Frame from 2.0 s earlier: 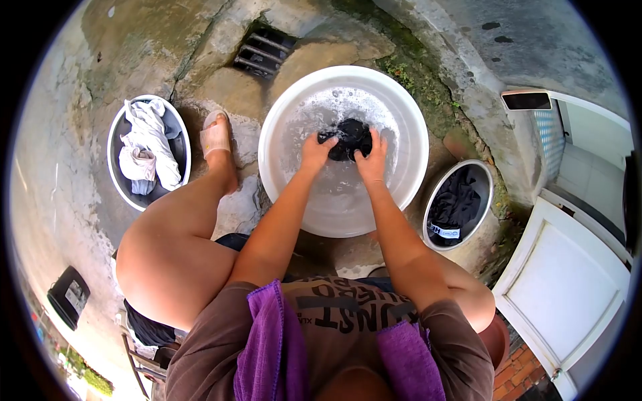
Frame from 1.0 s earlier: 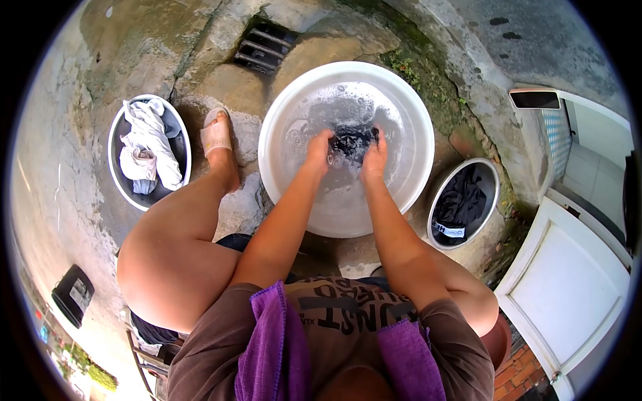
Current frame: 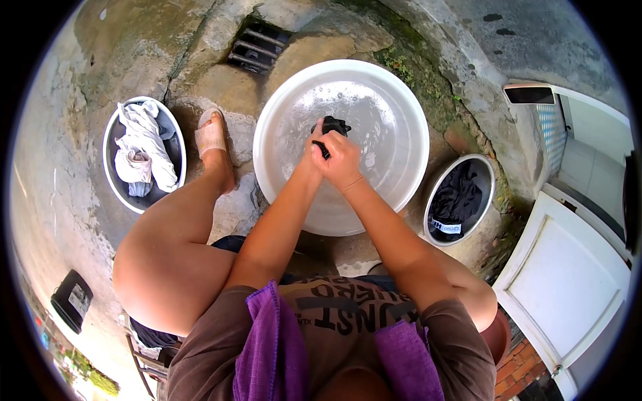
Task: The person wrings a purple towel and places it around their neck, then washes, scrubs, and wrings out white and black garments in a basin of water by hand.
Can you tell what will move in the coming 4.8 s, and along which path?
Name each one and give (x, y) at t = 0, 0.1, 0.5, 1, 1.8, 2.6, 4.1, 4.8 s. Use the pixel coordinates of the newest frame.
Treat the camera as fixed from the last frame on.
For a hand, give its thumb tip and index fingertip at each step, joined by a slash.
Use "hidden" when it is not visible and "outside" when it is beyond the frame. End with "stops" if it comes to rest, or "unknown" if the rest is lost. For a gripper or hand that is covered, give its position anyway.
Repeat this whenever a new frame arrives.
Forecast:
small black garment: (331, 133) (336, 146) (349, 128) (336, 132) (368, 167) (339, 130) (346, 153) (334, 143)
left hand: (329, 121)/(340, 118) (323, 122)/(340, 124) (333, 135)/(317, 106) (330, 145)/(317, 145) (299, 124)/(284, 120) (311, 160)/(311, 149) (341, 132)/(345, 133) (315, 138)/(312, 121)
right hand: (320, 139)/(326, 137) (345, 121)/(350, 122) (357, 135)/(373, 119) (351, 154)/(361, 146) (444, 160)/(448, 164) (350, 160)/(363, 149) (366, 135)/(366, 139) (350, 151)/(364, 137)

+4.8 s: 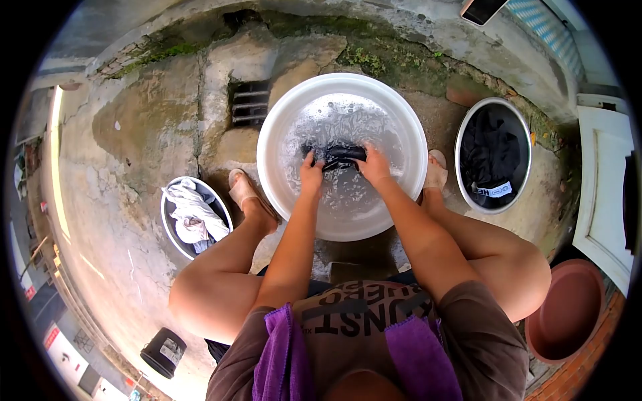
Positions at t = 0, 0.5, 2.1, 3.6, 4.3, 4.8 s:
small black garment: (339, 155) (325, 162) (329, 157) (334, 165) (336, 148) (343, 159)
left hand: (322, 158)/(315, 144) (313, 142)/(326, 144) (314, 148)/(328, 146) (293, 161)/(286, 152) (354, 183)/(359, 171) (313, 158)/(308, 154)
right hand: (354, 156)/(362, 138) (317, 180)/(318, 165) (319, 162)/(326, 156) (380, 142)/(379, 131) (351, 159)/(361, 132) (377, 144)/(384, 136)

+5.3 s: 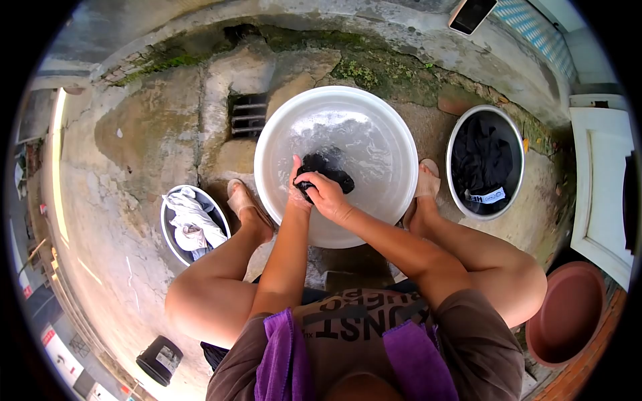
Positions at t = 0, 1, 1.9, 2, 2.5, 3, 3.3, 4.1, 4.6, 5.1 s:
small black garment: (322, 173) (333, 161) (343, 164) (345, 161) (332, 166) (339, 177) (348, 197) (337, 195) (341, 203) (312, 183)
left hand: (296, 153)/(318, 155) (315, 174)/(310, 172) (316, 162)/(311, 160) (324, 174)/(319, 155) (324, 170)/(322, 174) (325, 176)/(337, 173) (330, 181)/(349, 182) (337, 197)/(349, 193) (354, 209)/(352, 205) (319, 194)/(314, 191)
right hand: (312, 185)/(303, 175) (355, 163)/(357, 143) (365, 149)/(381, 134) (360, 160)/(377, 137) (347, 177)/(353, 160) (353, 168)/(354, 150) (364, 164)/(344, 159) (372, 151)/(351, 136) (320, 157)/(313, 155) (329, 149)/(325, 138)

